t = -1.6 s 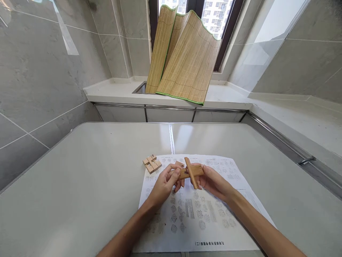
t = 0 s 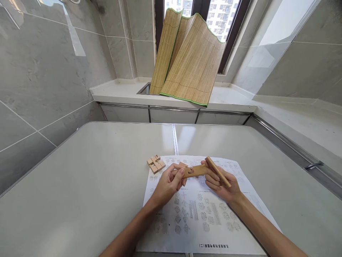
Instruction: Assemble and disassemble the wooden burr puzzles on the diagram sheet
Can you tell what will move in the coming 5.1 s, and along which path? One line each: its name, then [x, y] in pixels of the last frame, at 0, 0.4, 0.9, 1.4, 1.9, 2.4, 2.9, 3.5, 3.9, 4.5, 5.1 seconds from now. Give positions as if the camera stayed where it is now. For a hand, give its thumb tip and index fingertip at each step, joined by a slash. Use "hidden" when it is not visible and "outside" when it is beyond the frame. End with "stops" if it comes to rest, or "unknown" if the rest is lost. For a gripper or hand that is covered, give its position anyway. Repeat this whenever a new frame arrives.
flat slotted wooden puzzle piece: [218, 172] [199, 164] [196, 165] [194, 166] [192, 168] [187, 169] hidden hidden hidden [164, 170] [164, 170]
flat notched wooden puzzle piece: [194, 171] [190, 179] [187, 184] [189, 185] [185, 181] [188, 188] [188, 191] [178, 180] [153, 191] [163, 187] [163, 187]
flat notched wooden puzzle piece: [184, 166] [184, 166] [184, 166] [188, 169] [187, 173] [192, 181] [190, 183] hidden hidden [166, 177] [166, 177]
left hand: [186, 169]/[186, 175] [184, 169]/[183, 177] [181, 174]/[179, 178] [182, 177]/[178, 178] [184, 177]/[184, 170] [190, 185]/[192, 172] [194, 198]/[197, 186] [181, 178]/[179, 173] [182, 175]/[182, 168] [195, 201]/[189, 210] [195, 200]/[190, 209]
right hand: [212, 167]/[201, 164] [202, 162]/[198, 158] [200, 165]/[197, 163] [196, 169]/[193, 161] [192, 175]/[189, 163] [194, 172]/[186, 164] [194, 172]/[185, 164] [194, 170]/[190, 164] [194, 171]/[190, 165] [195, 170]/[191, 173] [197, 172]/[192, 175]

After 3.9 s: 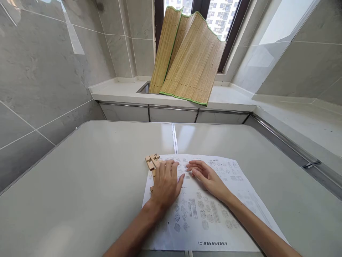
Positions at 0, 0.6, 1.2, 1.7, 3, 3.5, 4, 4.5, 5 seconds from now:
flat notched wooden puzzle piece: [152, 189] [162, 186] stops
notched wooden burr block: [150, 163] [150, 163] [150, 163] [150, 163] [152, 156] [143, 155] [198, 213] [208, 221] [206, 217]
notched wooden burr block: [154, 161] [154, 161] [154, 161] [154, 161] [154, 155] [146, 153] [197, 208] [209, 215] [208, 214]
notched wooden burr block: [158, 158] [158, 158] [158, 158] [158, 158] [157, 155] [149, 153] [202, 206] [215, 214] [214, 214]
left hand: [182, 174]/[181, 166] [195, 199]/[189, 208] [194, 198]/[189, 207] [189, 195]/[186, 205] [164, 159]/[155, 150] [155, 157]/[146, 146] [207, 228]/[203, 192] [221, 247]/[219, 197] [202, 231]/[202, 200]
right hand: [194, 169]/[189, 164] [194, 168]/[190, 171] [197, 170]/[192, 173] [230, 202]/[222, 201] [235, 216]/[224, 209] [237, 215]/[225, 211] [239, 216]/[225, 212] [239, 216]/[225, 210] [236, 215]/[225, 210]

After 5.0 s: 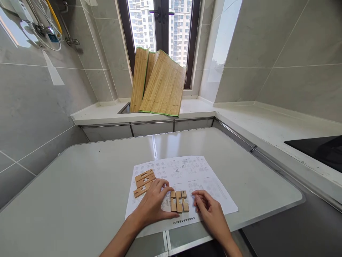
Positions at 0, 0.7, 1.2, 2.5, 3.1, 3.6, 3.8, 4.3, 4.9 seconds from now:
notched wooden burr block: [174, 201] [173, 203] [173, 196] [169, 192] [169, 198] [169, 198] [169, 198] [169, 198] [176, 196]
notched wooden burr block: [179, 202] [179, 202] [179, 202] [179, 202] [182, 199] [174, 189] [176, 191] [176, 192] [167, 182]
notched wooden burr block: [185, 201] [185, 201] [184, 200] [187, 185] [189, 184] [182, 187] [174, 192] [173, 189] [166, 179]
left hand: [176, 217]/[174, 192] [177, 215]/[175, 193] [178, 208]/[174, 186] [174, 202]/[170, 184] [185, 214]/[181, 190] [179, 202]/[172, 179] [179, 204]/[175, 181] [180, 207]/[176, 185] [172, 192]/[166, 176]
right hand: [195, 195]/[192, 197] [190, 200]/[188, 202] [186, 205]/[185, 205] [193, 186]/[193, 183] [193, 186]/[194, 183] [189, 187]/[187, 182] [182, 188]/[181, 186] [181, 184]/[180, 184] [176, 198]/[178, 197]

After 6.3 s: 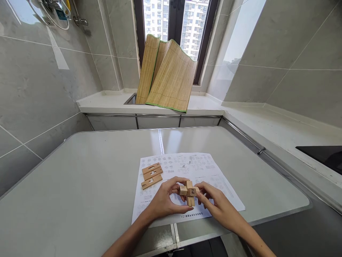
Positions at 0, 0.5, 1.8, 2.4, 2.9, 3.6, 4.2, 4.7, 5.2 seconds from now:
flat slotted wooden puzzle piece: [151, 168] [151, 168] [151, 168] [152, 167] [171, 175] [172, 171] [171, 168] stops
flat notched wooden puzzle piece: [152, 181] [152, 181] [152, 181] [154, 183] [179, 196] [181, 197] [181, 180] stops
flat notched wooden puzzle piece: [153, 173] [153, 173] [153, 173] [156, 174] [182, 181] [191, 189] stops
notched wooden burr block: [191, 192] [194, 185] [208, 153] stops
notched wooden burr block: [190, 194] [192, 187] [207, 155] stops
notched wooden burr block: [188, 191] [190, 185] [207, 154] stops
left hand: [193, 211]/[190, 184] [192, 208]/[188, 176] [149, 172]/[148, 169] [149, 170]/[145, 170] [170, 176]/[166, 179] [172, 171]/[167, 176] [171, 170]/[175, 168] [170, 173]/[175, 165] [171, 175]/[178, 163]
right hand: [198, 192]/[194, 196] [200, 183]/[199, 198] [201, 190]/[199, 188] [199, 192]/[195, 194] [194, 197]/[192, 193] [187, 202]/[187, 197] [190, 182]/[185, 186] [186, 180]/[184, 182] [185, 180]/[184, 184]

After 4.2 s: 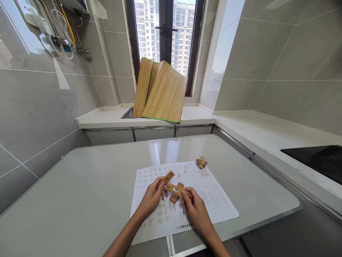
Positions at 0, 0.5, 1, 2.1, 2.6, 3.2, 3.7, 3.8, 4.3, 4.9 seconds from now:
flat slotted wooden puzzle piece: [166, 178] [167, 178] [168, 178] [174, 181] [177, 186] [179, 187] [178, 187] [179, 187] [176, 189] [172, 190]
left hand: [166, 181]/[170, 179] [166, 184]/[170, 176] [166, 186]/[173, 174] [171, 195]/[177, 178] [174, 196]/[182, 183] [175, 196]/[184, 184] [175, 196]/[171, 181] [174, 192]/[175, 182] [172, 188]/[177, 193] [168, 185]/[173, 189]
right hand: [184, 192]/[181, 197] [180, 190]/[179, 192] [180, 190]/[179, 194] [181, 194]/[181, 198] [179, 193]/[178, 196] [179, 193]/[178, 197] [180, 192]/[179, 193] [179, 191]/[179, 193] [177, 195]/[176, 199] [173, 197]/[174, 194]

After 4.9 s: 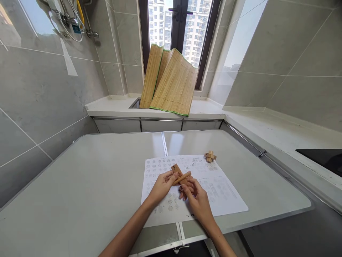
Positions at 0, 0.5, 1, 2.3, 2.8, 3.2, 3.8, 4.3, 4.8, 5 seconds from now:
flat slotted wooden puzzle piece: [182, 178] [176, 172] [178, 177] [175, 206] [178, 197] [175, 193] [199, 159] [203, 156] [200, 157] [200, 158]
flat notched wooden puzzle piece: [180, 176] [173, 171] [174, 179] [176, 199] [186, 196] [183, 191] [200, 160] [204, 156] [201, 158] [201, 158]
flat notched wooden puzzle piece: [188, 184] [186, 184] [192, 181] [187, 208] [184, 199] [181, 195] [198, 158] [203, 155] [200, 156] [200, 157]
left hand: [179, 173]/[183, 178] [172, 167]/[177, 170] [175, 170]/[181, 178] [186, 197]/[190, 199] [187, 188]/[189, 191] [180, 177]/[190, 189] [168, 165]/[180, 170] [169, 167]/[179, 174] [170, 167]/[179, 174] [172, 169]/[179, 175]
right hand: [183, 185]/[183, 183] [182, 192]/[188, 174] [189, 194]/[196, 168] [188, 214]/[173, 191] [191, 211]/[179, 188] [188, 208]/[177, 182] [197, 166]/[203, 152] [202, 161]/[206, 153] [198, 164]/[203, 152] [203, 171]/[207, 161]

